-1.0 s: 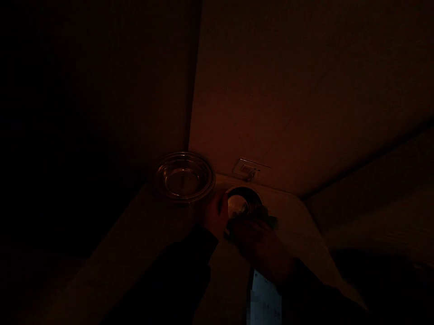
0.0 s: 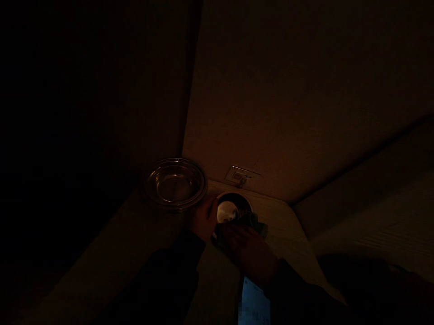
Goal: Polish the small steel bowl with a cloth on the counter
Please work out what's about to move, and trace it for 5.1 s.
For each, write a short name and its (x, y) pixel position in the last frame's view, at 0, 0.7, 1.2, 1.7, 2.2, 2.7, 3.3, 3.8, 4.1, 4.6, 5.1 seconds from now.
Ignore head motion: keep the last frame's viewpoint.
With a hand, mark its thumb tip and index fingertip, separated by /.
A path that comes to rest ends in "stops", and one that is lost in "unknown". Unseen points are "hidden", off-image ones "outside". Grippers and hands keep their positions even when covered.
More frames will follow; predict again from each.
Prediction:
left hand: (216, 201)/(219, 196) (220, 204)/(223, 197) (218, 204)/(224, 197) (217, 203)/(223, 196) (217, 203)/(222, 197) (219, 202)/(223, 198) (222, 205)/(226, 200) (219, 204)/(223, 193) (219, 204)/(224, 195) stops
right hand: (228, 243)/(218, 228) (234, 240)/(223, 226) (236, 248)/(226, 234) (233, 244)/(220, 231) (218, 238)/(215, 223) (224, 241)/(217, 227) (227, 234)/(222, 219) (238, 241)/(226, 228) (227, 239)/(220, 224) (245, 250)/(227, 237) (231, 246)/(220, 231)

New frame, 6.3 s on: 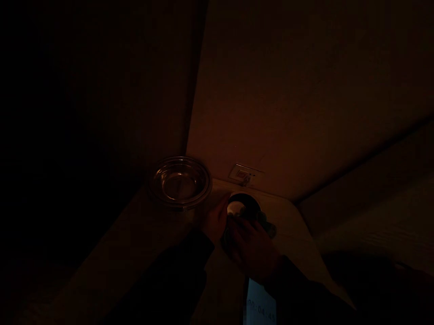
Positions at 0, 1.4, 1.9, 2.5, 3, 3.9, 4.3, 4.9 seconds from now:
right hand: (230, 242)/(224, 223) (228, 242)/(225, 222) (229, 242)/(224, 224) (242, 242)/(230, 229) (237, 243)/(225, 228) (242, 243)/(232, 229) (226, 236)/(220, 218) (225, 236)/(221, 221)

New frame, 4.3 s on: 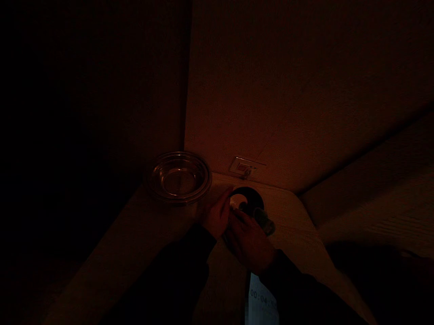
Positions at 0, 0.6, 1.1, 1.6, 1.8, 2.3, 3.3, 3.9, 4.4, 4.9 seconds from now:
dark green cloth: (260, 221) (260, 219) (264, 218) (263, 222) (261, 222) (261, 220) (263, 214) (266, 215) (247, 214) (278, 221)
left hand: (228, 200)/(232, 188) (226, 198)/(231, 186) (228, 199)/(232, 189) (230, 200)/(230, 187) (226, 198)/(229, 187) (226, 199)/(230, 187) (228, 200)/(233, 189) (225, 199)/(230, 189) (225, 200)/(229, 190) (221, 198)/(220, 189)
right hand: (227, 230)/(221, 212) (226, 230)/(221, 215) (242, 238)/(231, 225) (230, 224)/(227, 212) (231, 227)/(225, 213) (227, 231)/(224, 213) (253, 233)/(243, 224) (232, 212)/(223, 206) (244, 214)/(238, 211) (291, 196)/(282, 191)

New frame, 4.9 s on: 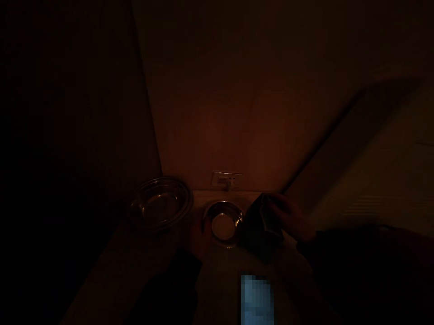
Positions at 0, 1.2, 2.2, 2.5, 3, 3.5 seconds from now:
small steel bowl: (223, 224) (231, 223) (234, 206) (227, 206) (231, 213) (234, 213)
dark green cloth: (261, 227) hidden (265, 225) (246, 217) (240, 218) (242, 215)
left hand: (206, 216)/(205, 207) (242, 221)/(238, 210) (223, 209)/(225, 205) (218, 210)/(224, 206) (221, 232)/(223, 225) (226, 230)/(229, 224)

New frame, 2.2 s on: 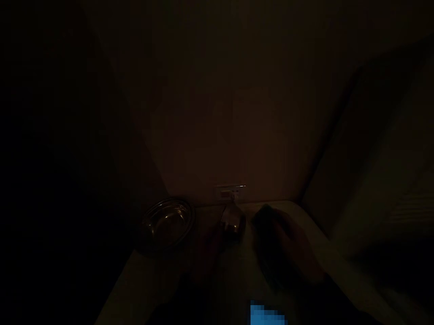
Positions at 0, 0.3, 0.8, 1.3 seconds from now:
small steel bowl: (233, 222) (224, 223) (230, 231) (231, 231)
dark green cloth: (270, 243) (241, 236) (234, 237) (237, 234)
left hand: (220, 227)/(225, 222) (213, 229)/(223, 223) (218, 252)/(225, 244) (221, 251)/(228, 243)
right hand: (274, 220)/(269, 210) (242, 219)/(235, 206) (233, 259)/(221, 242) (234, 257)/(224, 241)

